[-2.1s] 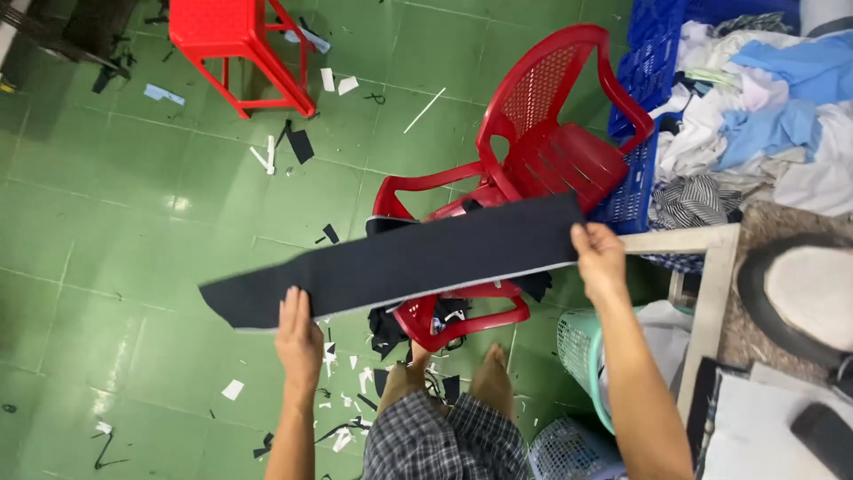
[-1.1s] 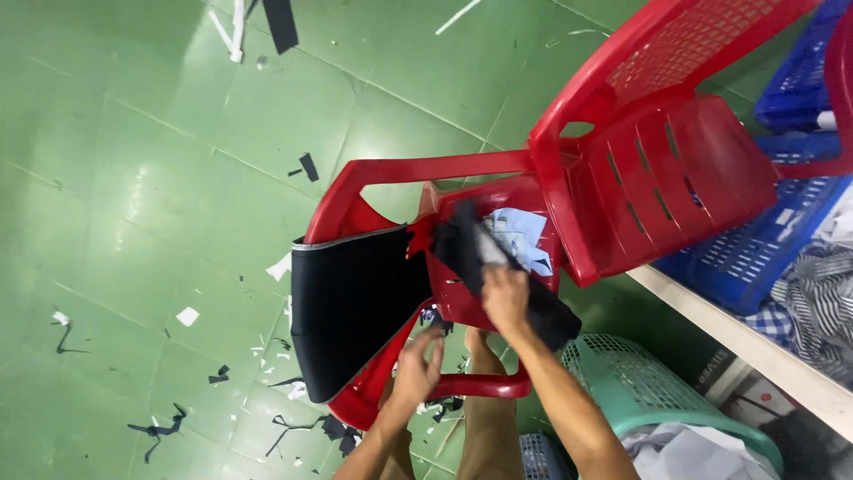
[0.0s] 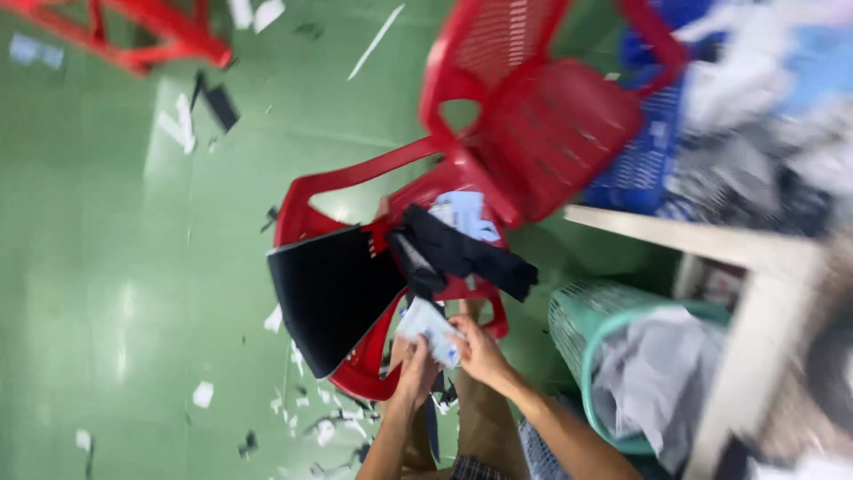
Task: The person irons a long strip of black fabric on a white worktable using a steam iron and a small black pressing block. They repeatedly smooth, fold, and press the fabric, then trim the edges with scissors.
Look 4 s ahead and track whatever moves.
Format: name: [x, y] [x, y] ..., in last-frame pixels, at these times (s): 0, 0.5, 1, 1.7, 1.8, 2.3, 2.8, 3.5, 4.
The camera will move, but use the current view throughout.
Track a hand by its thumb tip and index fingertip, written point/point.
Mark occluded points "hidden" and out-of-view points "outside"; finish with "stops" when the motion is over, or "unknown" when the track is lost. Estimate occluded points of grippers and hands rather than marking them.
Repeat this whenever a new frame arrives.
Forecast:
small pale blue packet: [429, 331] outside outside hidden hidden hidden outside hidden hidden
left hand: [420, 334]/[433, 325] outside outside outside outside outside outside outside outside
right hand: [451, 337]/[449, 324] outside outside outside outside outside outside outside outside

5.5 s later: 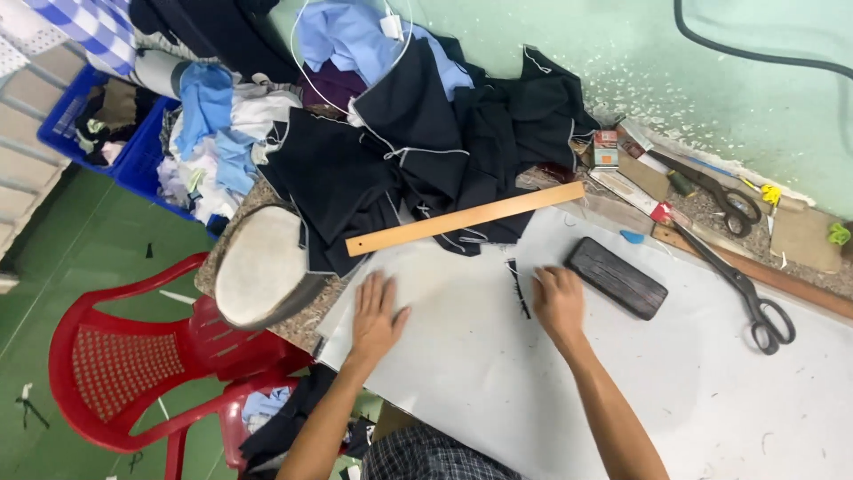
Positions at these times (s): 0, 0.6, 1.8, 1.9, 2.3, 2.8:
long black fabric strip: [496, 213] [518, 265] [761, 465] [755, 462] [709, 440] [579, 388]
left hand: [410, 307]/[394, 280] [399, 315]/[388, 288] [634, 428]/[633, 404] [630, 419]/[609, 378] [560, 375]/[542, 377] [448, 347]/[438, 334]
right hand: [534, 280]/[536, 268] [573, 341]/[569, 339] outside outside outside outside/[676, 477]

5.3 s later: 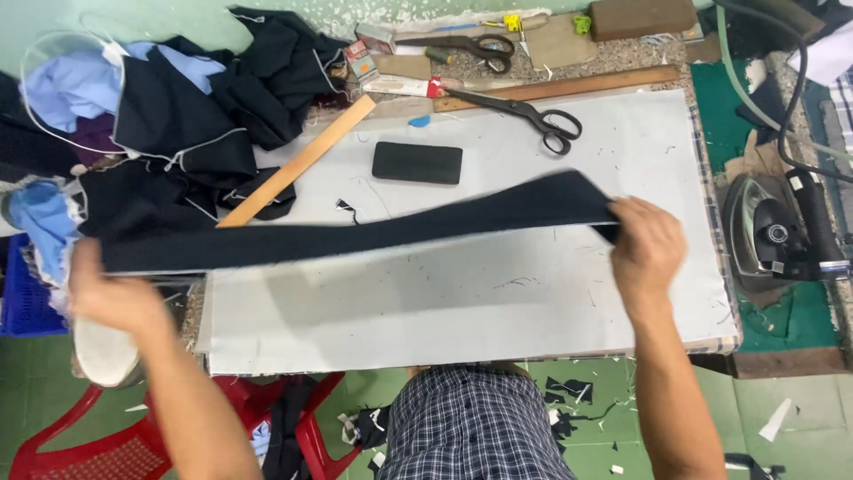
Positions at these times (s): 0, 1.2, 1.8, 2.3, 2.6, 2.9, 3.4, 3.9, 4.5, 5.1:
steam iron: [777, 232] [777, 232] [777, 232] [781, 235] [722, 261] [478, 306] [291, 326] [392, 306] [545, 288] [546, 299]
long black fabric strip: [367, 236] [424, 291] [425, 282] [418, 288] [417, 294] [376, 296] [322, 304] [332, 305] [366, 289] [349, 286]
left hand: [97, 252]/[96, 232] [404, 310]/[389, 279] [533, 307]/[511, 271] [629, 343]/[612, 305] [499, 325]/[473, 297] [397, 301]/[376, 279] [257, 348]/[229, 329] [334, 309]/[306, 283] [410, 299]/[390, 264] [440, 185]/[437, 150]
right hand: [618, 212]/[606, 212] [543, 324]/[553, 302] [791, 260]/outside [795, 203]/[802, 211] [720, 254]/[726, 219] [458, 310]/[465, 282] [258, 342]/[273, 317] [353, 300]/[377, 288] [545, 256]/[560, 252] [552, 264]/[563, 283]

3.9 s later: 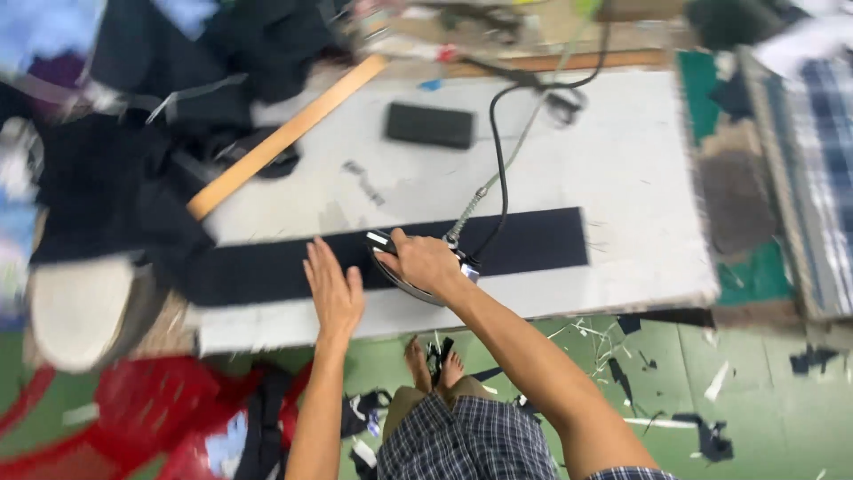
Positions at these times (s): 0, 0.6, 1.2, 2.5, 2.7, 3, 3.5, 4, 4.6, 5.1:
steam iron: [416, 265] [568, 245] [570, 255] [561, 253] [561, 252] [563, 251] [569, 244] stops
black pressing block: [429, 125] [429, 125] [429, 125] [454, 266] [454, 265] [454, 266] [457, 266] [459, 266] [460, 266] [475, 230]
long black fabric strip: [360, 261] [379, 250] [363, 252] stops
left hand: [354, 269]/[324, 241] [430, 260]/[408, 225] [459, 146]/[458, 108] [460, 284]/[474, 253] [459, 284]/[474, 253] [458, 284]/[473, 253] [462, 283]/[476, 252] [463, 283]/[476, 252] [462, 283]/[476, 252] [477, 249]/[490, 220]
right hand: [382, 256]/[402, 246] [573, 211]/[581, 210] [581, 218]/[587, 238] [570, 226]/[587, 236] [571, 225]/[587, 235] [571, 222]/[586, 235] [578, 217]/[595, 230] stops

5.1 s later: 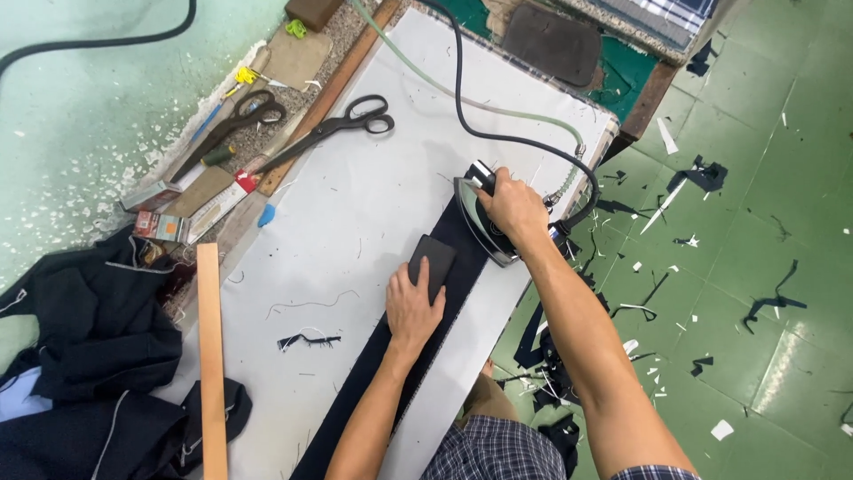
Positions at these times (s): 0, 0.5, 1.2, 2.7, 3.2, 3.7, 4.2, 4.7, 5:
steam iron: [493, 216] [493, 208] [495, 206] [506, 217] [479, 281] [478, 288] [409, 406] outside outside
black pressing block: [424, 276] [425, 275] [425, 276] [301, 282] stops
long black fabric strip: [372, 377] [372, 377] [372, 377] [392, 363] [392, 368] [398, 360] [395, 340] stops
left hand: [442, 290]/[426, 262] [444, 289]/[425, 261] [445, 286]/[426, 258] [332, 478]/outside [335, 479]/outside [337, 477]/outside outside outside outside
right hand: [479, 196]/[499, 186] [480, 189]/[499, 179] [483, 192]/[497, 175] [509, 226]/[488, 218] [487, 291]/[457, 289] [482, 315]/[469, 296] [412, 432]/[390, 411] outside outside

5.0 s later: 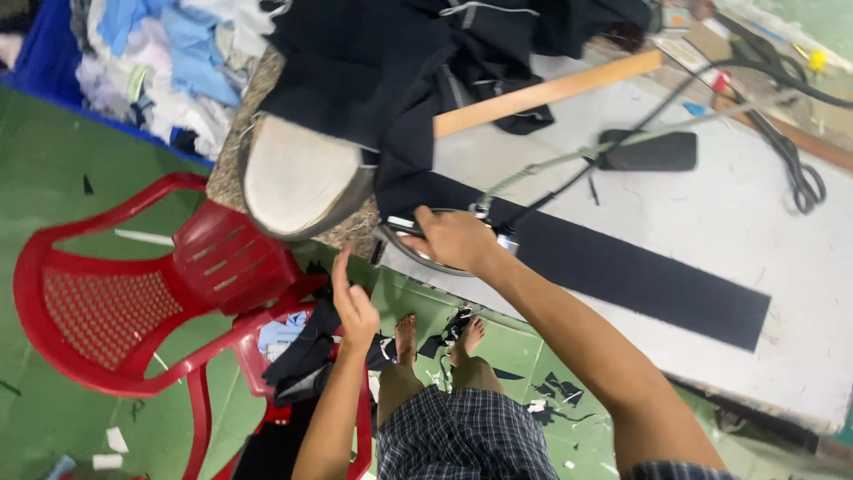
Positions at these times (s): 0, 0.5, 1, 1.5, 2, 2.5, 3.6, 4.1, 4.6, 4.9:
steam iron: [440, 240] [532, 267] [756, 329] [801, 341] [793, 349] [818, 335] [815, 364] [806, 365] stops
black pressing block: [648, 151] [648, 151] [648, 151] [648, 151] [654, 155] [663, 284] [545, 223] [538, 223] stops
long black fabric strip: [566, 256] [566, 256] [565, 259] [577, 263] [606, 271] stops
left hand: [352, 287]/[346, 251] [465, 265]/[451, 233] [589, 260]/[579, 222] [605, 260]/[593, 215] [665, 184]/[683, 142] [660, 300]/[695, 272] [571, 245]/[570, 219] [566, 245]/[559, 220] stops
right hand: [408, 242]/[428, 225] [504, 270]/[515, 252] [752, 312]/[764, 313] [818, 313]/[827, 331] [805, 329]/[813, 345] [827, 317]/[840, 331] [832, 338]/[839, 350] [825, 338]/[831, 348] stops

